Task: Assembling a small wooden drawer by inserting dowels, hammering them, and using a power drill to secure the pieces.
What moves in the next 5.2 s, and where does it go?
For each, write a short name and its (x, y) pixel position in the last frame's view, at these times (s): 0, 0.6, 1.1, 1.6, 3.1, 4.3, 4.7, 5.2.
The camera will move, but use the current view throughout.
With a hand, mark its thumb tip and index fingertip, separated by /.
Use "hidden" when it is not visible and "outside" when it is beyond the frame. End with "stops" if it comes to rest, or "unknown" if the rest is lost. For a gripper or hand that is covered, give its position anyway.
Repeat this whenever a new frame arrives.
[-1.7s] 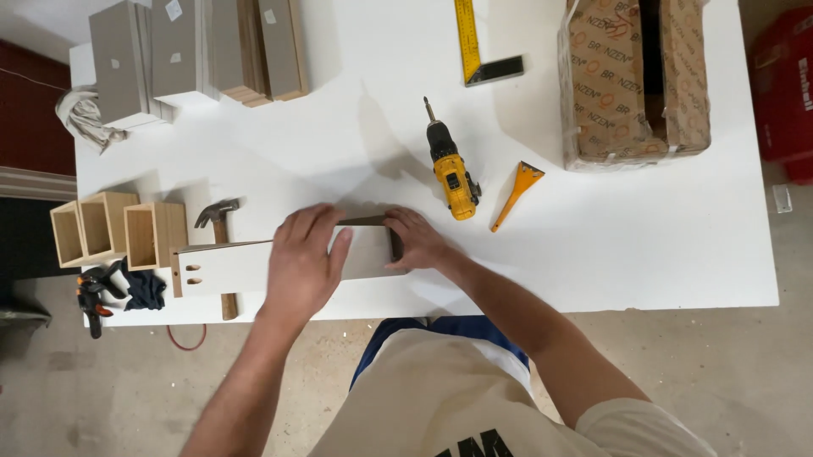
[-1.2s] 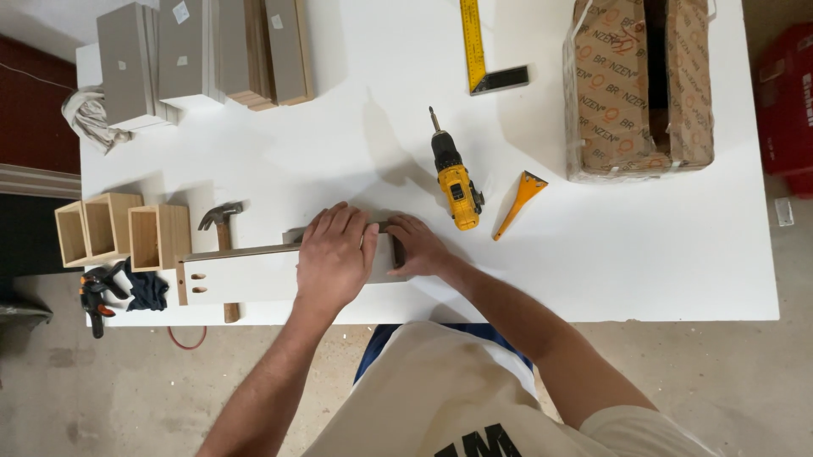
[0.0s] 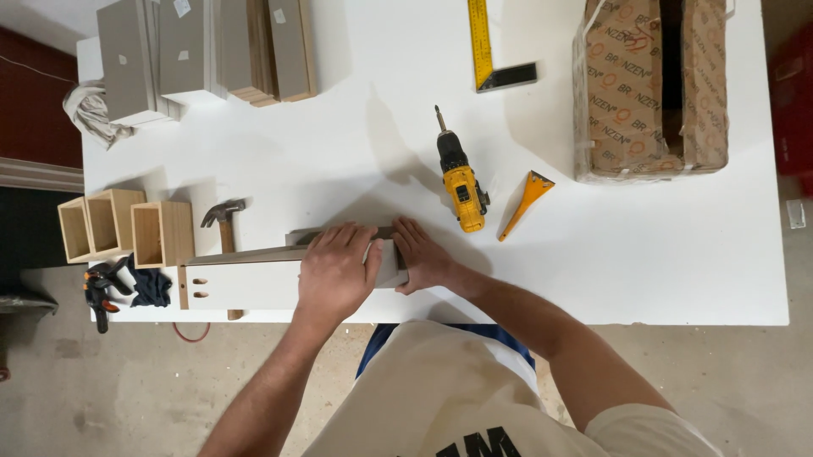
white wooden drawer with gray front: (297, 272) (298, 272) (295, 275) (306, 269) (335, 255) (303, 278) (302, 282) (296, 283)
left hand: (380, 242)/(373, 234) (379, 241)/(373, 236) (377, 247)/(372, 233) (252, 308)/(229, 280) (294, 297)/(296, 266) (299, 294)/(299, 258) (294, 297)/(294, 261) (290, 300)/(287, 254)
right hand: (399, 290)/(391, 237) (395, 284)/(390, 235) (378, 296)/(383, 232) (372, 271)/(381, 233) (341, 331)/(367, 243) (246, 306)/(261, 248) (259, 299)/(274, 240) (252, 298)/(264, 249)

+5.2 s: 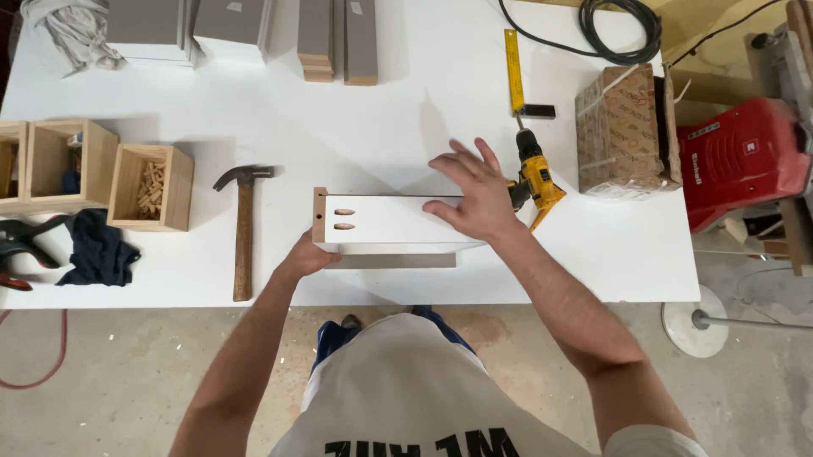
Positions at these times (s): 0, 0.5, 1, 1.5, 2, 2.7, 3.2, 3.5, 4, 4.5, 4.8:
left hand: (354, 260)/(346, 217) (346, 259)/(337, 237) (344, 260)/(340, 226) (348, 256)/(343, 206) (285, 146)/(285, 114) (352, 155)/(348, 119) (363, 173)/(358, 153) stops
right hand: (425, 211)/(438, 167) (199, 247)/(212, 205) (236, 243)/(234, 197) (466, 197)/(466, 145) (489, 171)/(490, 121) (462, 185)/(477, 125) (469, 191)/(469, 119) (434, 204)/(442, 130) (434, 204)/(445, 127) (432, 206)/(446, 130) (461, 203)/(471, 119)

